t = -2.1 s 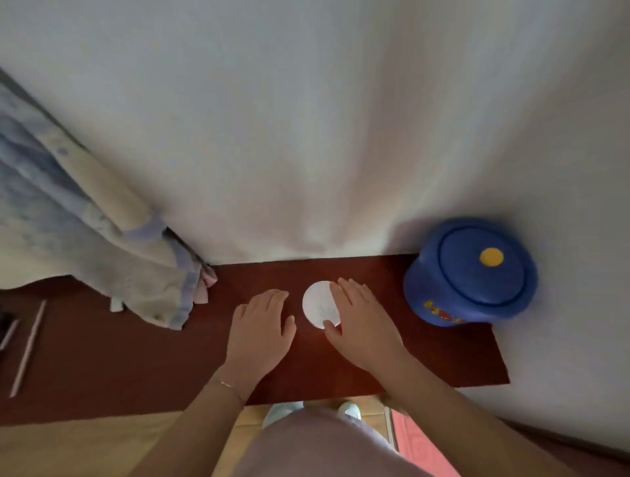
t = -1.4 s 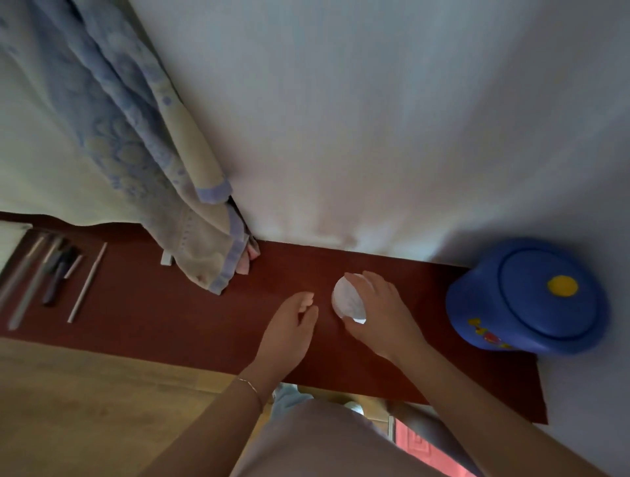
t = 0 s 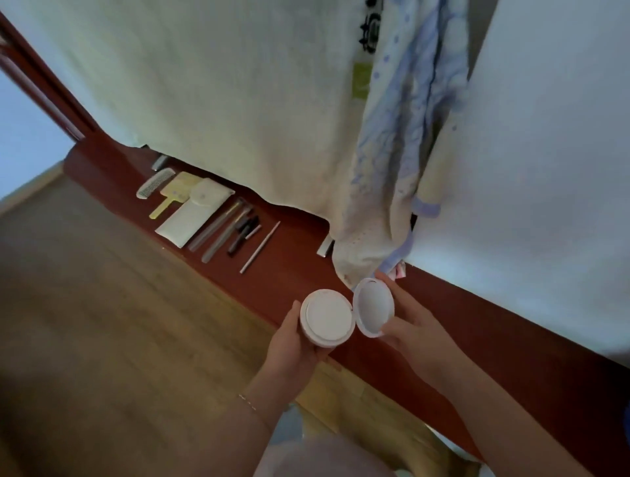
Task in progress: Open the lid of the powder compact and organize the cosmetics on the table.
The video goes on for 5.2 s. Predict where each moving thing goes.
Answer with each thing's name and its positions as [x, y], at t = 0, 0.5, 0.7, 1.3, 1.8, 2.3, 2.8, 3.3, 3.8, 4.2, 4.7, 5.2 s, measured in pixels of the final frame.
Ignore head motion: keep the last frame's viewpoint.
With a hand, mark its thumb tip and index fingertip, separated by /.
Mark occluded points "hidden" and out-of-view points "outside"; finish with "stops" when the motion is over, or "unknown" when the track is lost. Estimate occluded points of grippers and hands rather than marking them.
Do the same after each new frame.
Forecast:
white round powder compact: [343, 315] [298, 260] [293, 260] [282, 250] [286, 250] stops
left hand: [300, 304]/[324, 302] [271, 256]/[278, 245] [266, 279]/[277, 236] [268, 272]/[268, 249] [274, 271]/[278, 243] [277, 275]/[282, 243] [233, 232]/[237, 214] [216, 231]/[222, 217] [188, 225]/[202, 215] [207, 231]/[227, 214] [225, 245]/[247, 234] [223, 245]/[241, 230]
right hand: [372, 323]/[370, 274] [333, 264]/[332, 247] [325, 258]/[324, 246] [306, 234]/[297, 220] [311, 235]/[311, 219] [308, 231]/[306, 222] [258, 244]/[281, 224] [233, 244]/[257, 221] [227, 244]/[254, 235] [245, 247]/[251, 257] [256, 256]/[260, 265] [252, 257]/[257, 266]

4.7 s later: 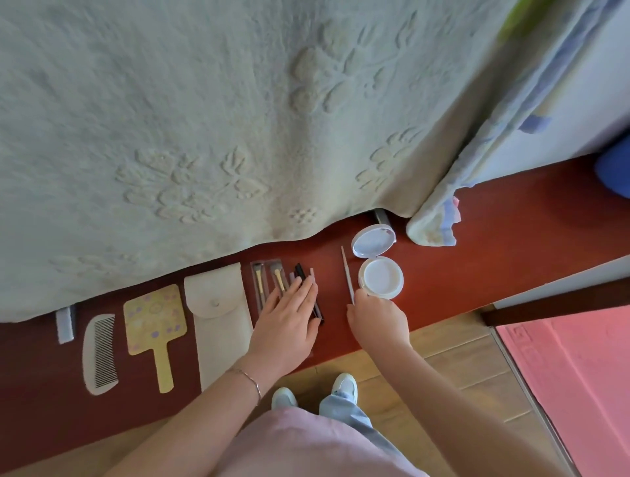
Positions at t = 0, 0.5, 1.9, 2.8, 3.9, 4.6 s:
thin pale pink makeup pencil: [348, 278] [342, 284] hidden [329, 272] stops
wide makeup brush in clear sleeve: [280, 278] [280, 278] [280, 278] [282, 295] stops
left hand: [316, 318]/[310, 289] [304, 322]/[298, 292] [281, 339]/[272, 312] [303, 350]/[293, 318] [270, 342]/[270, 303] [294, 352]/[288, 317]
right hand: [352, 297]/[359, 301] [350, 301]/[359, 304] [317, 265]/[323, 268] [304, 290]/[318, 291] [324, 269]/[334, 269] [306, 282]/[320, 283]

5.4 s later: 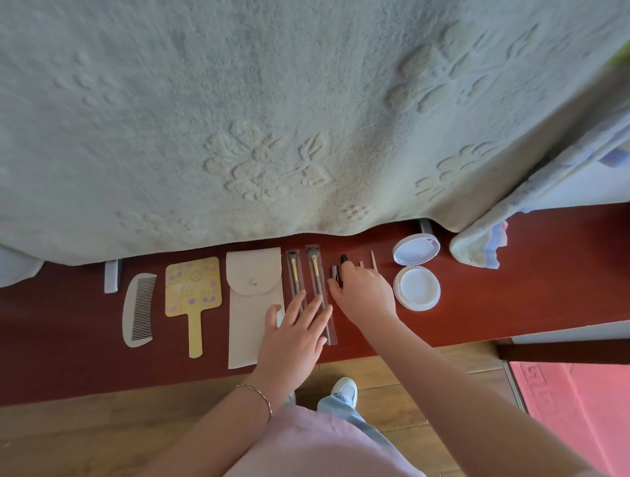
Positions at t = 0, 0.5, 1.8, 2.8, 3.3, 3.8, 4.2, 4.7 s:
white comb: [139, 310] [139, 310] [139, 310] [148, 292] [147, 293] [147, 307] stops
left hand: [321, 345]/[322, 309] [320, 340]/[321, 303] [219, 343]/[217, 303] [174, 314]/[145, 293] [175, 318]/[143, 295] [204, 329]/[198, 301] [204, 329]/[197, 300] [207, 325]/[198, 300]
right hand: [333, 270]/[345, 273] [331, 272]/[343, 276] [261, 332]/[253, 289] [258, 333]/[250, 289] [258, 333]/[250, 289] [252, 336]/[253, 290] [251, 337]/[253, 290] [255, 331]/[257, 287]

